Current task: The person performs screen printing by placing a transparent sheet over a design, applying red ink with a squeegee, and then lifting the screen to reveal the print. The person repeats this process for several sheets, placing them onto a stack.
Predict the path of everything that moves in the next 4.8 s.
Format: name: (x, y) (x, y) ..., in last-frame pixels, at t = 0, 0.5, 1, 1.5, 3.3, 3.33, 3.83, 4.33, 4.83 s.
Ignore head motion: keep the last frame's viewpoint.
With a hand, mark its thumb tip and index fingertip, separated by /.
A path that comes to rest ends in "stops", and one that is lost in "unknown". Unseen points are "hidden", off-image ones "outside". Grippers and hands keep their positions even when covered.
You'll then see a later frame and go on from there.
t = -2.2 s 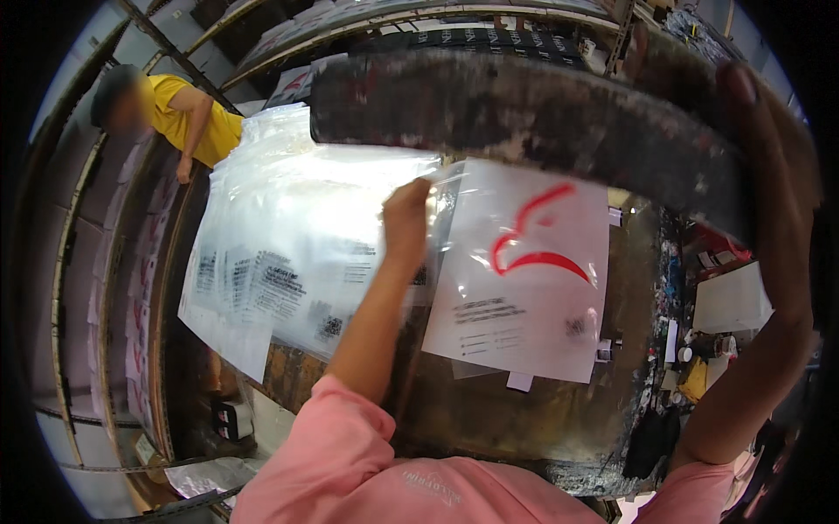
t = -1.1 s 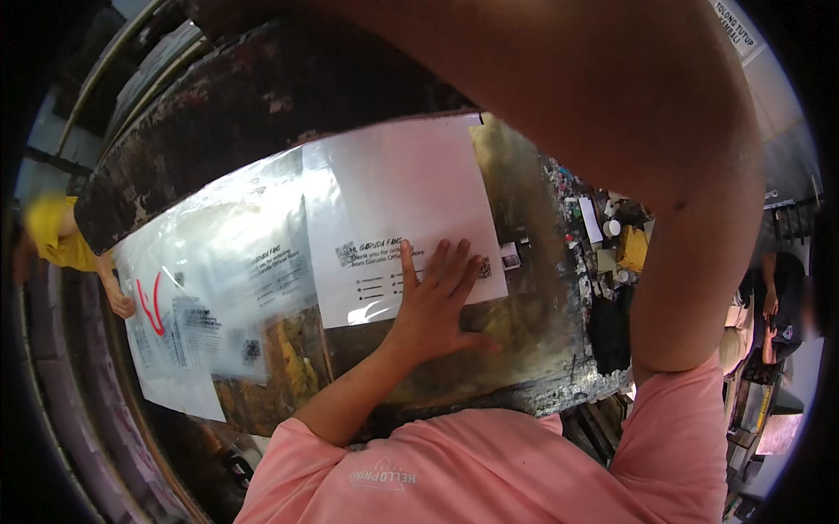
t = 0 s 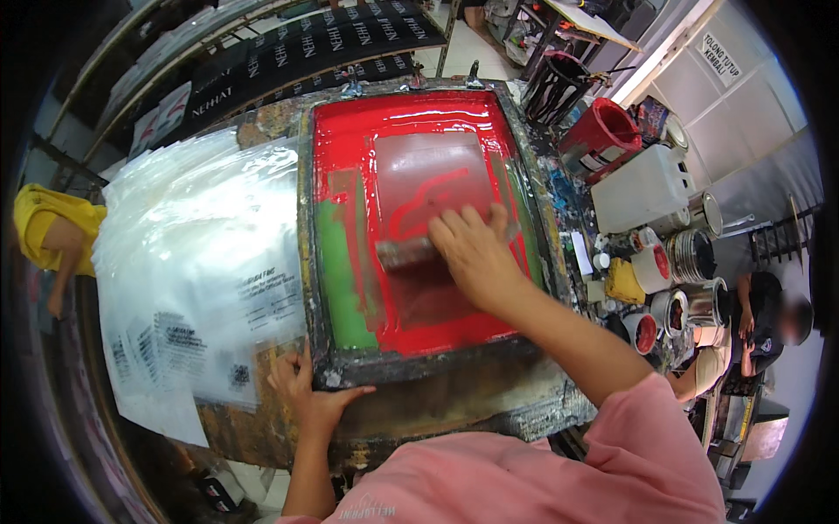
screen printing frame: (422, 229) (423, 231) (423, 187) (336, 79) (481, 195) (441, 174) (444, 180) (430, 189) (426, 225)
wooden squeegee: (433, 249) (419, 139) (448, 86) outside (464, 46) (450, 44) (447, 44) (448, 68) (451, 305)
clear printed plastic sheet: hidden hidden (412, 292) (397, 246) hidden hidden hidden hidden hidden
clear printed plastic sheet: hidden hidden hidden hidden (404, 257) (405, 258) (404, 257) (414, 273) hidden
left hand: (366, 392)/(307, 350) (368, 397)/(295, 349) (302, 199)/(265, 175) (256, 204)/(255, 203) (496, 369)/(467, 299) (496, 369)/(467, 299) (494, 363)/(465, 295) (456, 349)/(402, 287) (368, 378)/(310, 337)
right hand: (456, 248)/(441, 233) (429, 134)/(418, 122) (460, 78)/(553, 74) outside/(544, 19) outside/(586, 80) outside/(566, 75) (414, 8)/(572, 111) (434, 93)/(534, 66) (467, 311)/(455, 290)

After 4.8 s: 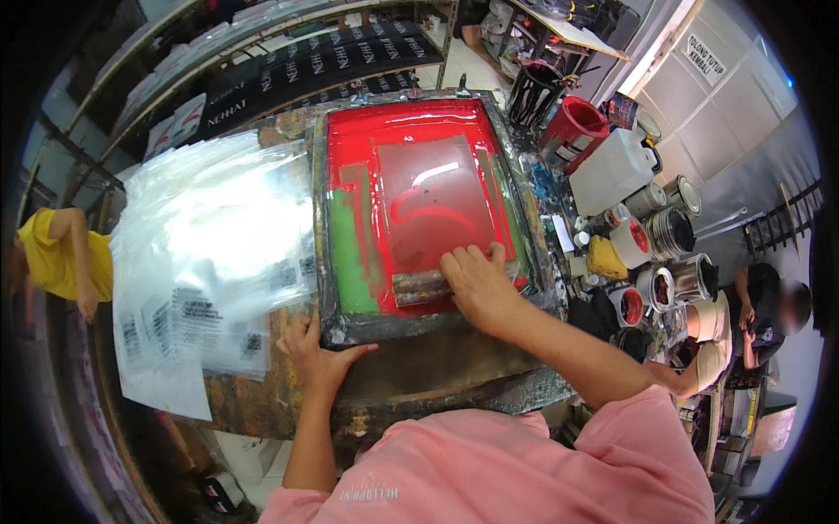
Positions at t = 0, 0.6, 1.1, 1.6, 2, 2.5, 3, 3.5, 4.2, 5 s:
screen printing frame: (422, 212) (425, 220) (424, 205) (395, 72) (325, 118) (467, 152) (446, 198) (431, 199) (413, 197) (417, 195)
wooden squeegee: (446, 283) (411, 134) (450, 269) (404, 16) (451, 49) (467, 174) (477, 282) stops
white plastic jerrycan: (612, 172) (612, 172) (612, 172) (612, 172) (612, 172) (612, 172) (611, 172) (620, 130) (532, 115) (485, 116)
clear printed plastic sheet: hidden hidden hidden (405, 224) (327, 250) (221, 462) (221, 462) (221, 462) hidden hidden
left hand: (370, 352)/(317, 312) (374, 372)/(306, 324) (363, 346)/(293, 302) (340, 169)/(330, 162) (224, 253)/(230, 254) (415, 285)/(367, 191) (422, 323)/(427, 279) (434, 320)/(438, 293) (443, 313)/(452, 296) (447, 314)/(453, 293)
right hand: (459, 282)/(447, 262) (422, 132)/(408, 113) (453, 264)/(460, 239) (426, 32)/(480, 31) (430, 26)/(487, 27) (445, 174)/(468, 152) (602, 170)/(644, 156) (649, 102)/(663, 102) (456, 113)/(468, 98) (419, 112)/(427, 93)

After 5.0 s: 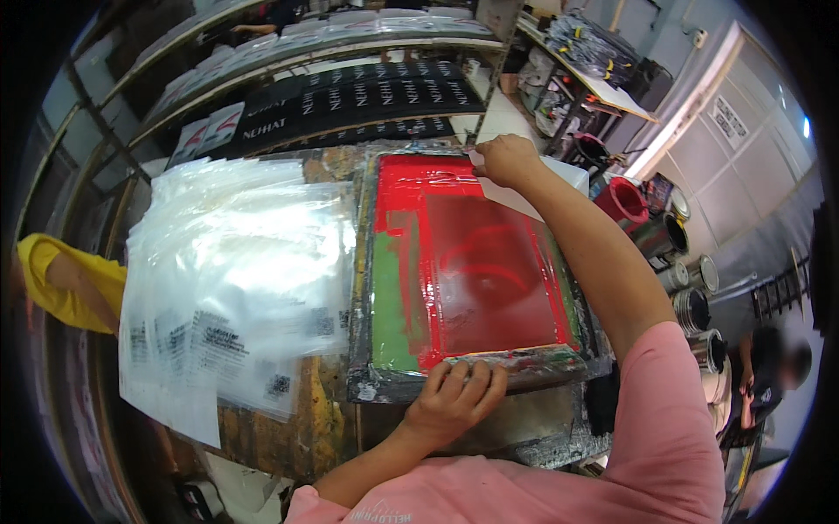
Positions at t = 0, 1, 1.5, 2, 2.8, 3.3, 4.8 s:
screen printing frame: (472, 269) (499, 274) (504, 279) (500, 271) (469, 274) stops
wooden squeegee: (518, 363) (518, 363) (518, 363) (534, 336) (512, 261) (490, 164) (474, 174)
white plastic jerrycan: (535, 187) (628, 208) (637, 252) (648, 253) stops
left hand: (485, 384)/(496, 367) (468, 388)/(484, 349) (462, 385)/(484, 349) (487, 372)/(531, 299) (413, 404)/(345, 348) (419, 419)/(349, 356) (407, 425)/(337, 362)
right hand: (473, 175)/(481, 154) (632, 186)/(656, 167) (640, 243)/(668, 238) (551, 343)/(575, 299) (526, 273)/(536, 242) (506, 177)/(501, 155) (496, 178)/(487, 154)

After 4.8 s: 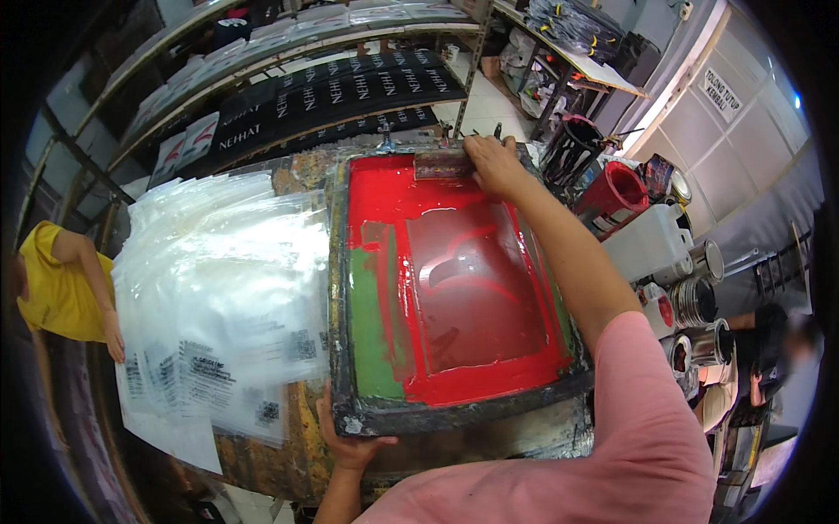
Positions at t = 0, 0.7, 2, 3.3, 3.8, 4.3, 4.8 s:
screen printing frame: (452, 282) (453, 283) (453, 270) (482, 278) (471, 296) (454, 282) (449, 283)
wooden squeegee: (456, 166) (435, 176) (520, 247) (497, 175) (491, 297) (474, 324) (461, 309)
clear printed plastic sheet: hidden hidden hidden (431, 317) (456, 418) stops
left hand: (401, 444)/(324, 383) (397, 443)/(322, 382) (339, 380)/(272, 314) (506, 420)/(486, 354) (358, 404)/(305, 331) (388, 414)/(337, 375) (395, 430)/(339, 381)
right hand: (480, 169)/(468, 144) (457, 177)/(444, 161) (540, 289)/(585, 250) (549, 187)/(598, 195) (515, 332)/(544, 284) (495, 350)/(489, 327) (483, 313)/(471, 300)

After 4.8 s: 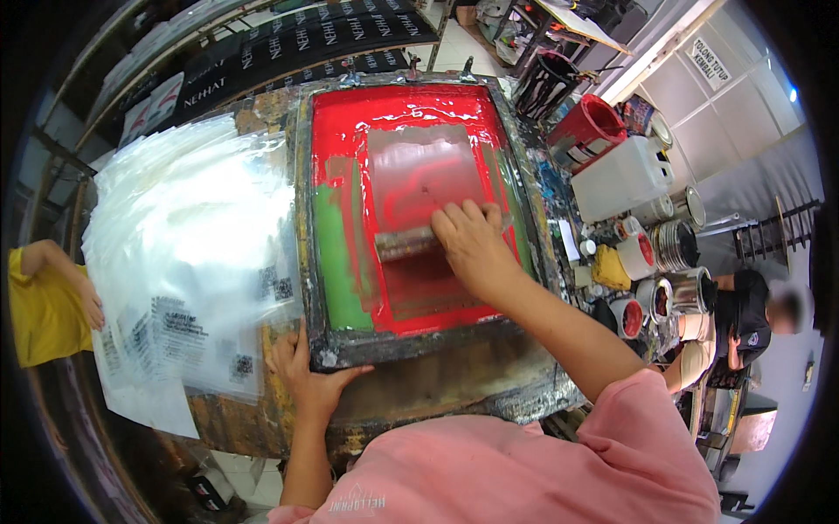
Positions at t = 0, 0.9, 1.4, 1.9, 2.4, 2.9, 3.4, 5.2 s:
screen printing frame: (417, 212) (415, 211) (450, 149) (449, 60) (348, 123) (373, 122) (437, 100) (421, 151)
wooden squeegee: (430, 240) (431, 205) (483, 76) outside (474, 32) (463, 34) hidden (486, 62)
clear printed plastic sheet: (424, 343) (424, 343) (424, 343) (403, 240) (186, 310) (150, 441) (150, 441) hidden
clear printed plastic sheet: hidden hidden hidden hidden hidden (359, 234) (396, 224) (400, 245)
left hand: (367, 372)/(306, 321) (364, 368)/(292, 321) (225, 255)/(185, 195) (324, 164)/(320, 160) (130, 326)/(132, 329) (450, 344)/(413, 262) (495, 355)/(475, 271) (471, 354)/(448, 283)
right hand: (453, 241)/(439, 227) (450, 211)/(441, 196) (481, 95)/(537, 85) unknown

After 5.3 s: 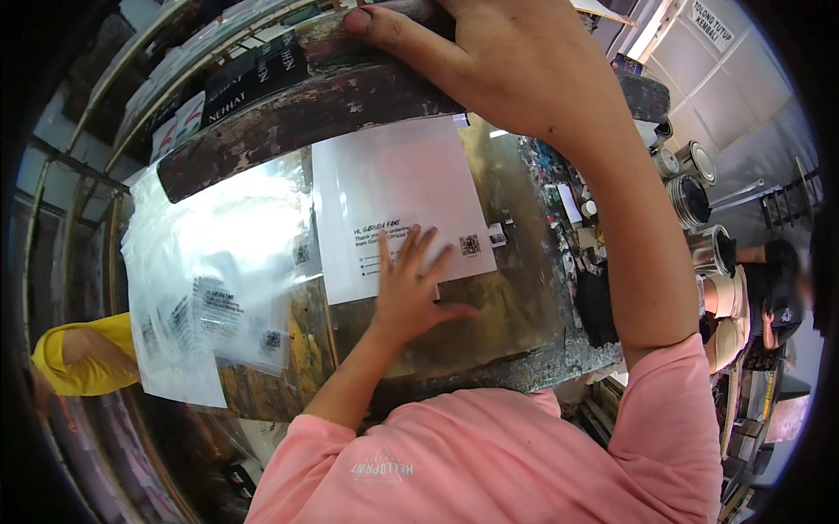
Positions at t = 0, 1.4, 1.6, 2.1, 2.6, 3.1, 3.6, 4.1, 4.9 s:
screen printing frame: (351, 109) (424, 189) (422, 180) (360, 79) (307, 116) (321, 128) (365, 140) (359, 98) (420, 182)
wooden squeegee: (383, 39) (409, 114) (434, 201) (368, 14) (384, 38) (391, 55) (372, 71) (327, 36) (443, 252)
clear printed plastic sheet: (400, 210) hidden hidden (405, 211) (332, 244) (200, 285) (200, 285) (200, 285) hidden
clear printed plastic sheet: hidden hidden hidden hidden hidden (248, 275) (402, 232) (401, 212) hidden
left hand: (473, 308)/(443, 236) (372, 341)/(308, 298) (369, 328)/(312, 289) (334, 143)/(324, 130) (228, 242)/(235, 248) (319, 326)/(286, 290) (485, 293)/(451, 220) (480, 313)/(452, 248) (376, 329)/(325, 292)
right hand: (363, 18)/(441, 27) (419, 109)/(409, 100) (453, 202)/(443, 189) (375, 5)/outside (375, 17)/outside (395, 57)/(463, 33) (360, 46)/(446, 51) (321, 39)/(447, 46) (464, 249)/(448, 233)

